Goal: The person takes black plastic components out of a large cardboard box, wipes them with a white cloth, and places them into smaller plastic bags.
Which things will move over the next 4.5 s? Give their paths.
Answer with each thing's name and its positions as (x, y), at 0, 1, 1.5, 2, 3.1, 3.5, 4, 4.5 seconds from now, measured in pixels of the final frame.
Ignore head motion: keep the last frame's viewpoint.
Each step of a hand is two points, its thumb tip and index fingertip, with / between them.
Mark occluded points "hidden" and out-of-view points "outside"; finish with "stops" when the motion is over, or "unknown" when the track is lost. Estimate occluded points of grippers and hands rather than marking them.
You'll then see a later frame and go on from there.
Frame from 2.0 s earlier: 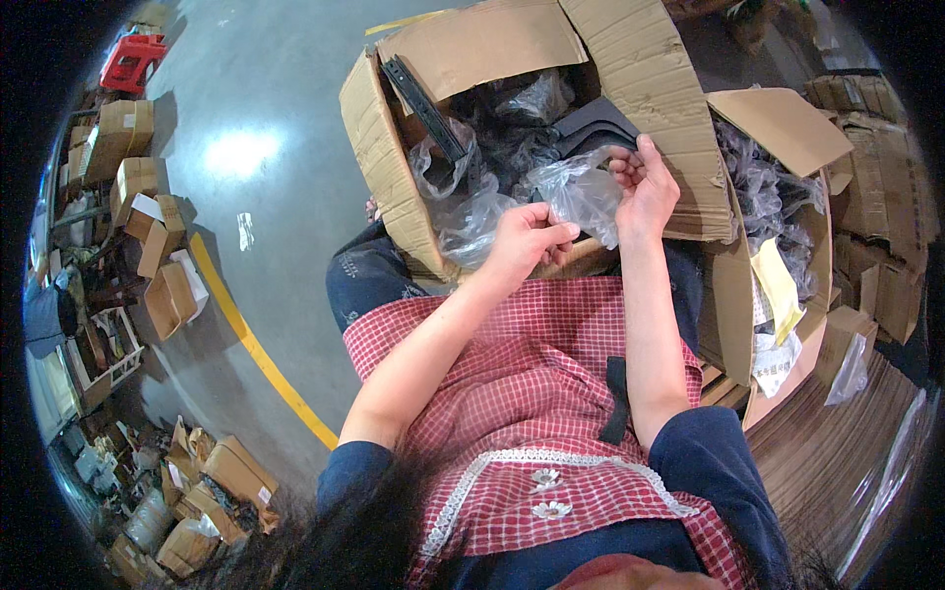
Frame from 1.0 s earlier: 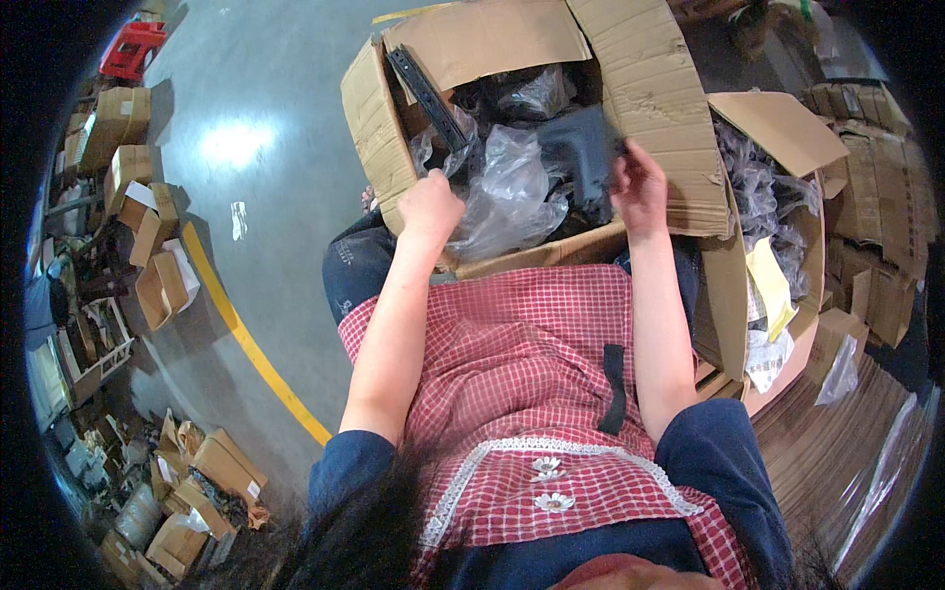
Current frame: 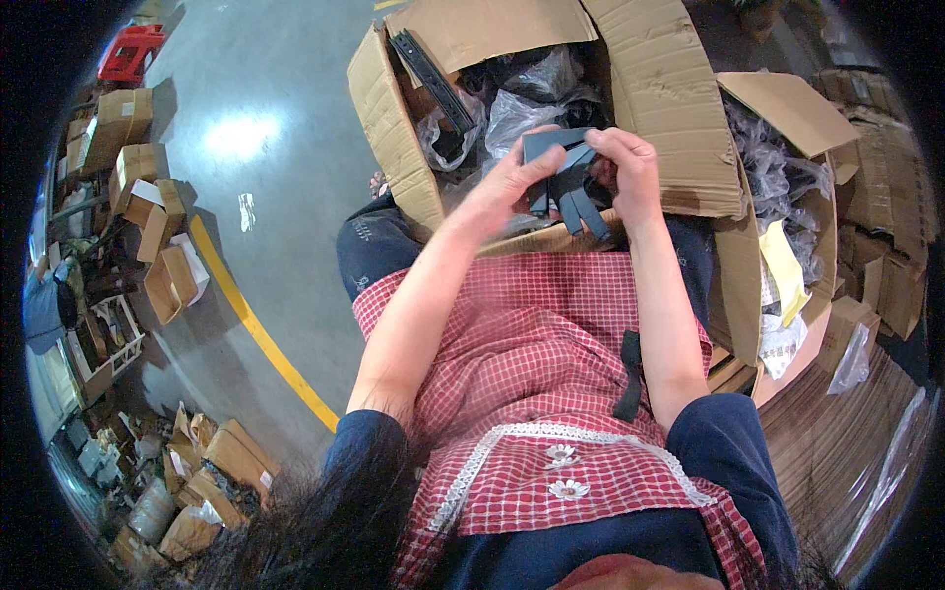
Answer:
bunch of black plastic brackets: (567, 177) (540, 189) (520, 184) (503, 186) (491, 176) (491, 177) (481, 174) (483, 183)
white cloth: (780, 342) (780, 342) (780, 342) (792, 351) hidden hidden hidden (522, 156)
left hand: (560, 154)/(560, 142) (499, 159)/(577, 145) (517, 169)/(538, 170) (502, 170)/(518, 168) (496, 165)/(511, 164) (494, 179)/(510, 181) (479, 171)/(491, 163) (490, 185)/(495, 178)
right hand: (593, 137)/(592, 147) (782, 176)/(779, 145) (784, 310)/(808, 303) (798, 364)/(811, 356) (532, 187)/(529, 164) (533, 191)/(524, 177) (591, 153)/(592, 130) (518, 192)/(496, 183)

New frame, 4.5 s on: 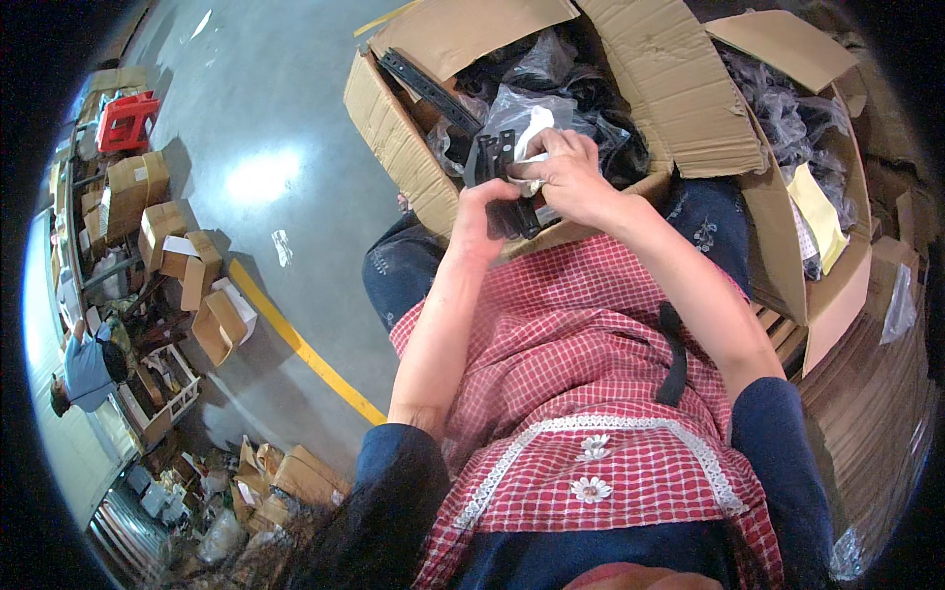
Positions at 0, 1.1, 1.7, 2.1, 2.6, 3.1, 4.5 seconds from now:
bunch of black plastic brackets: (502, 184) (460, 174) (504, 212) (499, 199) (498, 198) (507, 194) (510, 192)
white cloth: (532, 150) (631, 178) (544, 135) (525, 160) (517, 164) (518, 155) (602, 123)
left hand: (509, 185)/(513, 176) (431, 150)/(487, 132) (480, 146)/(515, 141) (478, 151)/(517, 150) (476, 151)/(516, 150) (499, 155)/(531, 158) (504, 199)/(505, 173)
right hand: (538, 186)/(515, 182) (632, 139)/(644, 123) (546, 200)/(530, 145) (539, 222)/(517, 185) (538, 180)/(522, 168) (550, 182)/(519, 173) (603, 141)/(597, 121)

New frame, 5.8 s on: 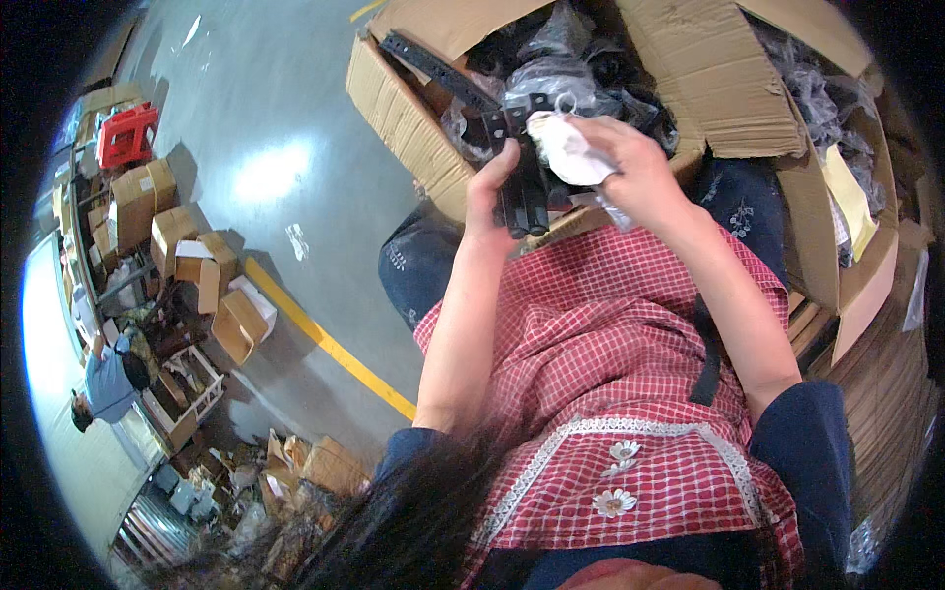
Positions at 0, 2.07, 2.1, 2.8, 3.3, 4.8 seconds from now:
bunch of black plastic brackets: (523, 170) (537, 159) (537, 160) (506, 202) (539, 192) (537, 191)
white cloth: (573, 153) (553, 163) (554, 166) (544, 168) (582, 69) (669, 195)
left hand: (508, 144)/(544, 131) (523, 148)/(550, 144) (527, 148)/(553, 145) (505, 135)/(548, 140) (516, 147)/(560, 159) (510, 135)/(571, 148)
right hand: (592, 164)/(562, 123) (592, 191)/(568, 181) (592, 191)/(568, 182) (597, 183)/(582, 185) (618, 73)/(588, 61) (619, 173)/(633, 160)

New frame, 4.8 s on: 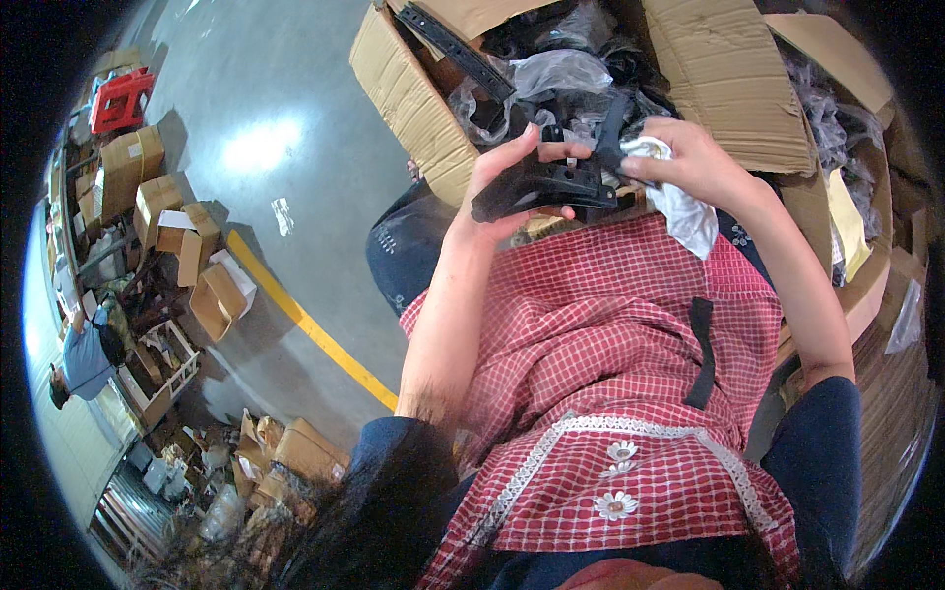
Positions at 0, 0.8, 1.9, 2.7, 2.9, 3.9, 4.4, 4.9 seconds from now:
bunch of black plastic brackets: (543, 180) (530, 209) (548, 184) (557, 223) (567, 230) (586, 213) (579, 209) (361, 185)
white cloth: (676, 198) (595, 154) (568, 128) (587, 174) (591, 190) (632, 83) (628, 128) (683, 28)
left hand: (523, 120)/(582, 140) (542, 123)/(578, 137) (516, 107)/(565, 126) (585, 140)/(605, 168) (584, 206)/(594, 192) (595, 223)/(618, 211) (593, 212)/(615, 184) (371, 182)/(350, 164)
right hand: (629, 170)/(643, 159) (572, 218)/(539, 193) (601, 176)/(583, 157) (620, 199)/(598, 197) (625, 194)/(613, 189) (639, 109)/(610, 81) (660, 162)/(634, 167) (740, 55)/(733, 18)

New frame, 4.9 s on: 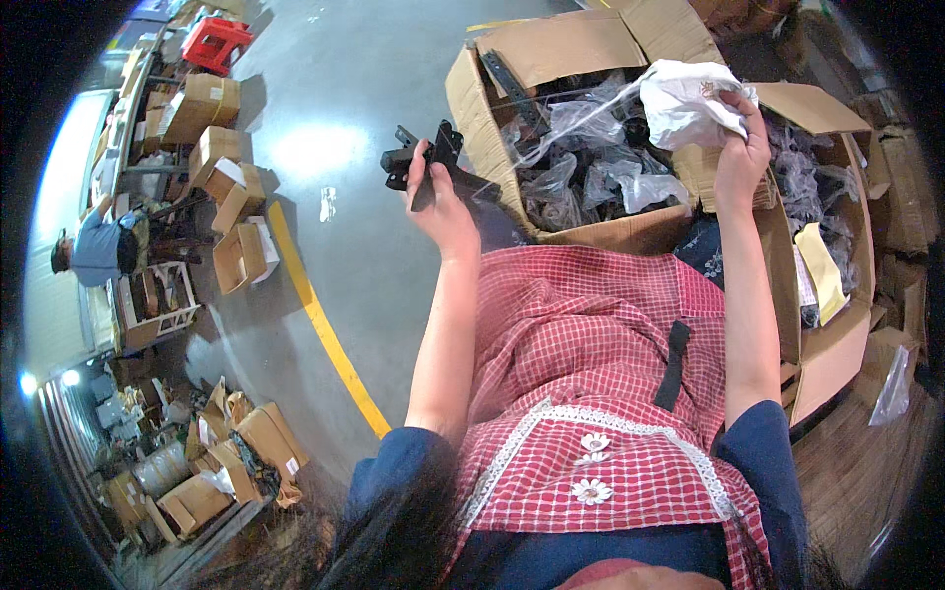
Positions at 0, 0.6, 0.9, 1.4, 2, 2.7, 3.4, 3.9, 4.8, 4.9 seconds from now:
bunch of black plastic brackets: (428, 165) (474, 175) (491, 193) (616, 275) (611, 302) (606, 305) (609, 299) (633, 322) (625, 277) (622, 282)
white cloth: (688, 103) (648, 171) stops
left hand: (436, 165)/(426, 147) (471, 168)/(467, 143) (491, 187)/(496, 172) (573, 201)/(634, 244) (631, 311)/(640, 274) (585, 306)/(627, 289) (618, 290)/(628, 259) (612, 336)/(633, 313) (613, 301)/(633, 266) (610, 298)/(631, 264)
right hand: (729, 125)/(725, 94) (565, 234)/(550, 199) (713, 193)/(723, 142) (658, 273)/(673, 252) (650, 310)/(647, 287) (615, 351)/(611, 318) (652, 323)/(647, 281) (685, 306)/(683, 282) (653, 257)/(669, 230) (646, 265)/(655, 247)

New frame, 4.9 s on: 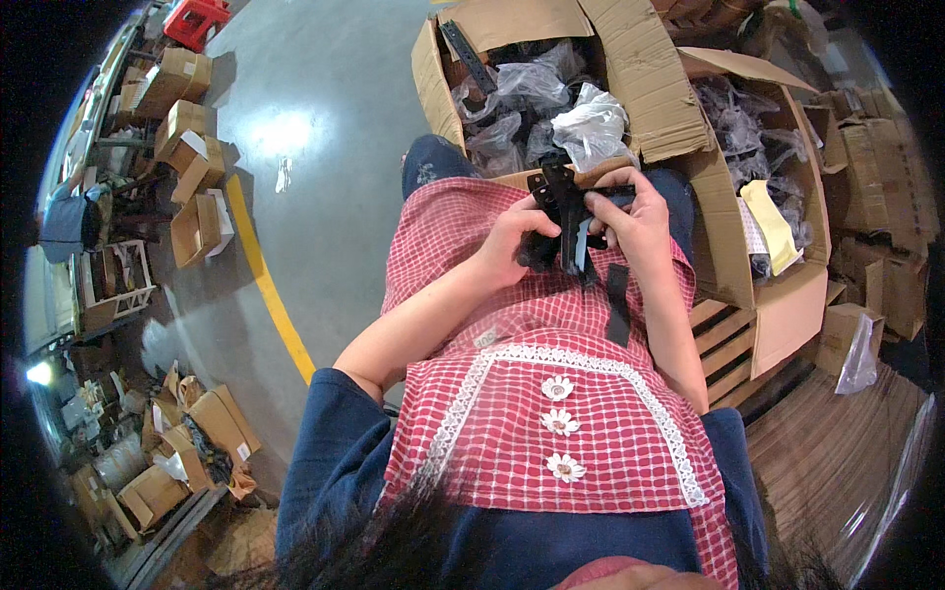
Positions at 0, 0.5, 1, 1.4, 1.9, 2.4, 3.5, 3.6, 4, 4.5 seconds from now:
bunch of black plastic brackets: (565, 215) (575, 232) (565, 221) (574, 238) (563, 206) (634, 224) (608, 227) (604, 219) (608, 223) (565, 198)
left hand: (553, 229)/(574, 199) (574, 216)/(591, 206) (546, 178)/(586, 187) (567, 192)/(577, 164) (548, 179)/(571, 184) (591, 232)/(612, 253) (604, 273)/(589, 283) (602, 266)/(595, 279) (603, 266)/(595, 281) (571, 235)/(569, 252)
right hand: (589, 199)/(598, 184) (597, 227)/(604, 218) (592, 223)/(596, 213) (587, 238)/(589, 224) (549, 258)/(580, 175) (648, 209)/(643, 167) (607, 209)/(600, 164) (619, 211)/(608, 170) (610, 212)/(607, 175) (685, 171)/(684, 157)

